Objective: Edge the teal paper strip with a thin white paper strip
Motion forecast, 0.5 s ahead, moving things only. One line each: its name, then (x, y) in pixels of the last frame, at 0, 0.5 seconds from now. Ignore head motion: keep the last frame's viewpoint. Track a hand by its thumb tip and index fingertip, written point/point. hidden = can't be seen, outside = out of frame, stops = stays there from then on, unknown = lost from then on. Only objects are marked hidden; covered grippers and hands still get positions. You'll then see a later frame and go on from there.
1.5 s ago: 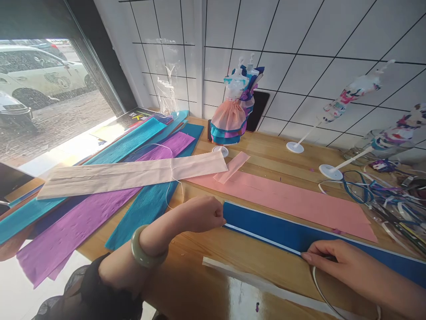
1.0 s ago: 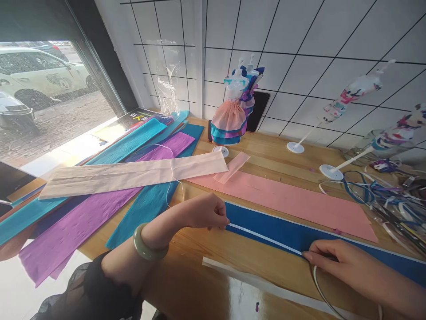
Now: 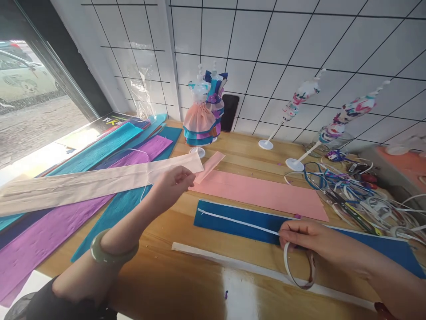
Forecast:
left hand: (198, 179)/(196, 184) (265, 265)/(269, 264)
right hand: (277, 234)/(285, 250) (286, 230)/(286, 245)

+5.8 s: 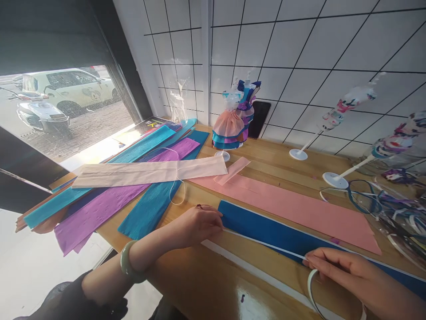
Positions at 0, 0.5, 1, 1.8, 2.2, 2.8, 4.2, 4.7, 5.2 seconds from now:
roll of thin white tape: hidden (334, 295) (333, 295) (323, 293) (322, 291) (320, 289) (319, 289) (321, 291) (332, 299)
left hand: (222, 230)/(225, 233) (225, 228)/(226, 232) (222, 225)/(222, 230) (213, 222)/(215, 228) (212, 224)/(214, 229) (211, 221)/(212, 226) (210, 220)/(204, 225) (211, 220)/(210, 226) (213, 219)/(211, 224)

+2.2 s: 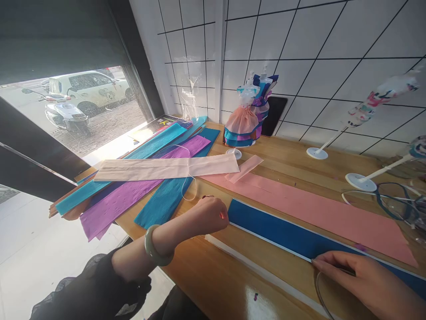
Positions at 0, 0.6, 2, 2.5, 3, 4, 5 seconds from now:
roll of thin white tape: (343, 298) (341, 296) (340, 296) (342, 298) (355, 307) (357, 314) (352, 296)
left hand: (224, 220)/(226, 226) (223, 218)/(224, 223) (222, 217)/(217, 222) (223, 217)/(222, 222) stops

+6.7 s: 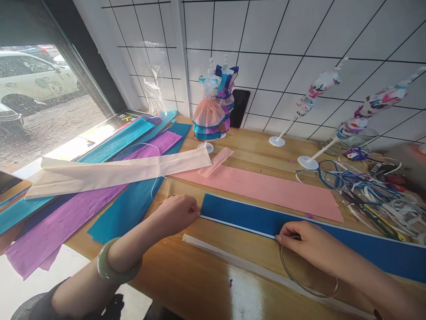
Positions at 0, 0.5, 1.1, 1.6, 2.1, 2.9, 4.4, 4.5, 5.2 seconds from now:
roll of thin white tape: (308, 268) (308, 269) (308, 268) (309, 267) (308, 269) (310, 267) (363, 278) (364, 276) (371, 289)
left hand: (198, 213)/(195, 218) (197, 213)/(195, 219) (198, 213)/(196, 218) (197, 211)/(195, 217) (186, 202)/(189, 202) (254, 248)/(262, 238) (262, 246)/(278, 238) (263, 247)/(277, 238) (260, 249)/(275, 240)
right hand: (277, 237)/(282, 249) (277, 237)/(282, 248) (277, 236)/(283, 248) (278, 237)/(282, 248) (282, 236)/(283, 246) (283, 235)/(284, 246) (330, 241)/(328, 251) (329, 241)/(328, 252) (324, 249)/(331, 261)

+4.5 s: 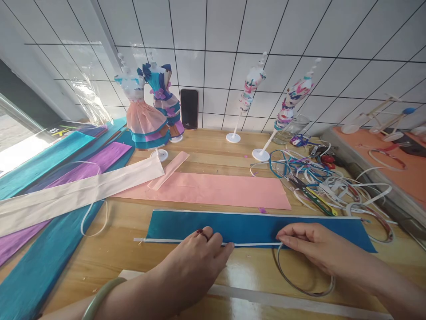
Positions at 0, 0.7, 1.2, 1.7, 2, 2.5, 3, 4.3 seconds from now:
roll of thin white tape: (305, 268) (312, 278) (313, 279) (313, 279) (313, 278) (312, 277) (312, 277) (372, 282)
left hand: (214, 263)/(230, 247) (211, 266)/(227, 249) (211, 267)/(228, 245) (213, 269)/(229, 244) (210, 270)/(227, 249) (238, 278)/(238, 244) (277, 277)/(271, 247) (274, 277)/(272, 244)
right hand: (275, 237)/(278, 246) (274, 245)/(282, 255) (276, 245)/(284, 256) (276, 243)/(284, 255) (277, 241)/(285, 254) (279, 243)/(286, 255) (278, 242)/(286, 254) (328, 250)/(333, 258)

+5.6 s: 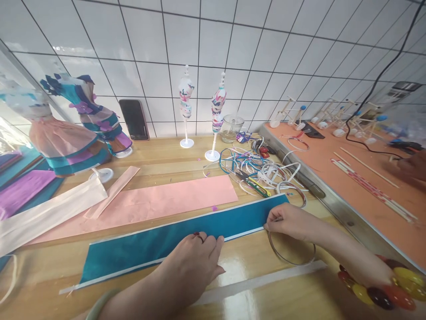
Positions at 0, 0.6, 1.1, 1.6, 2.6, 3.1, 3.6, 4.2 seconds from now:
roll of thin white tape: (291, 244) (291, 243) (309, 239) (328, 230) stops
left hand: (221, 270)/(222, 240) (264, 254)/(259, 238) (262, 249)/(259, 238) (263, 250)/(258, 237) (263, 248)/(260, 231) (269, 255)/(259, 240) (279, 263)/(269, 227) (280, 263)/(268, 228)
right hand: (266, 226)/(271, 232) (268, 227)/(275, 233) (282, 220)/(286, 228) (304, 215)/(303, 222) (302, 213)/(303, 220) (301, 213)/(305, 220) (301, 212)/(307, 217) (295, 247)/(273, 227)

